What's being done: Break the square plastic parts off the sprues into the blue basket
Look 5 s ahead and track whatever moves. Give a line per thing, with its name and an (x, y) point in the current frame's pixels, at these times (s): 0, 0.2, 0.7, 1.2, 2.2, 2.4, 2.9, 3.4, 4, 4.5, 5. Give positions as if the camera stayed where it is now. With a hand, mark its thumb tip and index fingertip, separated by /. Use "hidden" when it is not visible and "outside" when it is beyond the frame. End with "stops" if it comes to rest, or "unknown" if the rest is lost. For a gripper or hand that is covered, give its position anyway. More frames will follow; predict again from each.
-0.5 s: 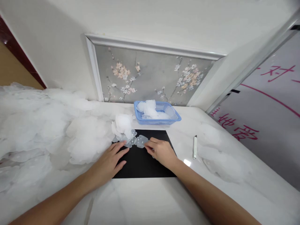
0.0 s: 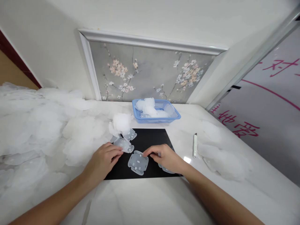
translucent square plastic parts, first bunch: (166, 168) (166, 168) (162, 170) (166, 166) (154, 168) (151, 168) (157, 168) (164, 166) (159, 167) (155, 171) (150, 175)
translucent square plastic part: (138, 162) (138, 163) (135, 163) (141, 156) hidden hidden hidden hidden hidden hidden hidden
translucent square plastic part: (124, 145) (123, 150) (119, 153) (117, 154) (123, 163) (125, 163) (138, 150) (142, 150) hidden hidden hidden
translucent square plastic part: hidden hidden hidden (113, 163) (117, 173) (117, 174) (123, 169) (120, 158) (122, 161) (122, 162) (126, 165)
left hand: (121, 155)/(124, 157) (115, 157)/(119, 157) (120, 154)/(121, 153) (114, 139)/(123, 143) (123, 157)/(134, 150) (119, 166)/(131, 148) (123, 174)/(129, 145) (121, 148)/(123, 139) (107, 136)/(125, 138) (105, 136)/(126, 139) (111, 140)/(130, 143)
right hand: (151, 155)/(143, 157) (152, 157)/(144, 156) (144, 156)/(145, 159) (146, 151)/(143, 150) (135, 168)/(129, 168) (141, 157)/(138, 155) (143, 149)/(144, 152) (147, 150)/(142, 148) (143, 157)/(151, 157) (137, 165)/(127, 163) (139, 160)/(138, 162)

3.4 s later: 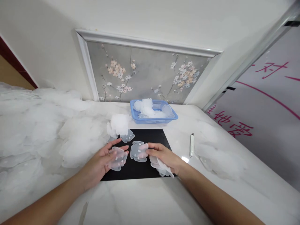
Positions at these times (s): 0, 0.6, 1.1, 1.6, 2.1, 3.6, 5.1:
translucent square plastic parts, first bunch: (161, 166) (156, 168) (152, 171) (147, 176) (158, 168) (157, 166) (161, 172)
translucent square plastic part: (117, 159) (119, 162) (119, 163) (124, 166) (138, 156) (140, 155) hidden
translucent square plastic part: hidden hidden hidden hidden hidden (122, 162) (137, 159)
left hand: (119, 148)/(121, 140) (104, 137)/(123, 139) (103, 137)/(124, 140) (108, 141)/(128, 144) unknown
right hand: (144, 151)/(139, 149) (141, 158)/(148, 158) (134, 166)/(125, 164) (136, 161)/(136, 163) (143, 148)/(140, 147) (143, 147)/(142, 147) (142, 156)/(138, 154)

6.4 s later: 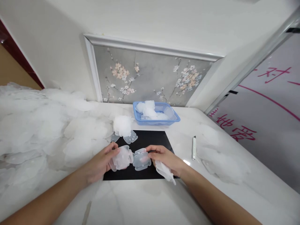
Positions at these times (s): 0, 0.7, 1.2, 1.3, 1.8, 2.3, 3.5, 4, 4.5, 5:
translucent square plastic parts, first bunch: (165, 171) (146, 169) (146, 182) (150, 183) (155, 180) (160, 169) (159, 166) (153, 174) (162, 169) (152, 106)
translucent square plastic part: (121, 158) (126, 164) (125, 177) (128, 177) (139, 169) (145, 158) hidden hidden hidden hidden
translucent square plastic part: hidden hidden hidden (116, 168) (116, 183) (115, 204) (126, 160) (134, 155) (143, 154) hidden
small stack of translucent plastic parts: (123, 126) (123, 126) (123, 126) (123, 126) (123, 126) (123, 126) (123, 126) (123, 126) (123, 126) (118, 135)
left hand: (122, 146)/(119, 152) (134, 162)/(132, 152) (127, 150)/(120, 171) (127, 153)/(131, 162) (123, 146)/(127, 148) (135, 192)/(125, 215) (113, 138)/(129, 142) (119, 142)/(130, 142) (127, 140)/(133, 123) (118, 144)/(122, 144)
right hand: (146, 155)/(145, 153) (140, 168)/(133, 163) (137, 172)/(138, 180) (139, 173)/(139, 181) (143, 166)/(145, 174) (153, 154)/(156, 157) (146, 149)/(154, 154) (141, 154)/(145, 158) (148, 150)/(145, 149) (154, 93)/(153, 99)

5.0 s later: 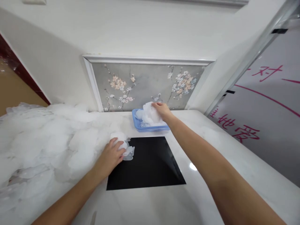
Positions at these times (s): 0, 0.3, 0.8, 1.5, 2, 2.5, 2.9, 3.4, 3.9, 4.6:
translucent square plastic parts, first bunch: (151, 113) (147, 118) (152, 117) stops
small stack of translucent plastic parts: (120, 144) (118, 149) (113, 150) (122, 146) stops
translucent square plastic parts, second bunch: hidden hidden (142, 160) (149, 163) (148, 164) (149, 165) (149, 163) (157, 174) (153, 168) (158, 167)
translucent square plastic part: hidden hidden hidden (124, 160) (126, 163) (126, 164) (127, 164) (130, 167) stops
left hand: (121, 153)/(124, 153) (117, 162)/(123, 162) (116, 160)/(127, 154) (119, 150)/(128, 149) (116, 173)/(128, 147) (125, 172)/(130, 150) (122, 165)/(129, 150) (119, 149)/(135, 154) stops
right hand: (151, 103)/(151, 107) (144, 116)/(146, 115) (140, 161)/(139, 150) (156, 154)/(149, 149) (154, 165)/(147, 152) (152, 153)/(151, 157) (154, 152)/(150, 156) (149, 169)/(156, 167) (151, 154)/(150, 157) (145, 173)/(143, 160)

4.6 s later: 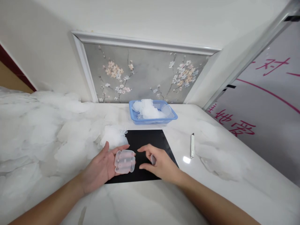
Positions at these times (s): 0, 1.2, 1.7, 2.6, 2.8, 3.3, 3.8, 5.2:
translucent square plastic parts, second bunch: (153, 160) (165, 166) (160, 163) (154, 175) (153, 175) (160, 167) (156, 172) (157, 171)
translucent square plastic part: (125, 161) (143, 159) hidden hidden hidden hidden hidden hidden
translucent square plastic part: hidden (127, 162) (124, 164) (130, 164) (132, 157) (141, 145) hidden hidden
left hand: (109, 140)/(130, 146) (127, 172)/(134, 169) (121, 172)/(128, 159) (126, 154)/(130, 154) (134, 167)/(131, 155) (139, 219)/(147, 218) (129, 162)/(134, 158) outside
right hand: (139, 166)/(137, 154) (147, 152)/(140, 152) (145, 155)/(152, 155) (136, 162)/(134, 160) (136, 158)/(141, 161) (147, 147)/(152, 150) (142, 158)/(140, 161) (142, 158)/(146, 160)

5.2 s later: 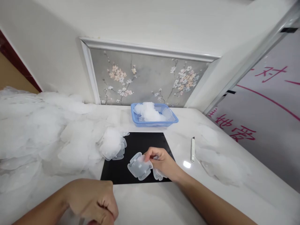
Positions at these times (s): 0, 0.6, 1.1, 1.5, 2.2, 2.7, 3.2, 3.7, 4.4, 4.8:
translucent square plastic parts, second bunch: (159, 173) (160, 170) (161, 171) (161, 171) (163, 165) (164, 168) (166, 172) (167, 175) (164, 172) (149, 166)
translucent square plastic part: hidden (119, 150) (123, 160) (123, 159) (125, 165) (126, 167) (127, 169) (140, 164) (150, 166) hidden
translucent square plastic part: hidden hidden hidden hidden hidden hidden hidden (117, 160) (125, 168) (127, 170)
left hand: outside (113, 157)/(121, 160) (119, 165)/(122, 171) (116, 164)/(123, 168) (120, 148)/(128, 152) (117, 145)/(129, 152) (118, 146)/(132, 154) (117, 163)/(126, 156) (123, 151)/(127, 155) (115, 144)/(129, 152)
right hand: (144, 160)/(147, 162) (145, 158)/(150, 158) (146, 157)/(150, 157) (146, 157)/(150, 157) (157, 147)/(161, 155) (140, 169)/(133, 159) (137, 172)/(130, 167) (144, 159)/(141, 156) (147, 149)/(145, 154) (144, 166)/(135, 158)

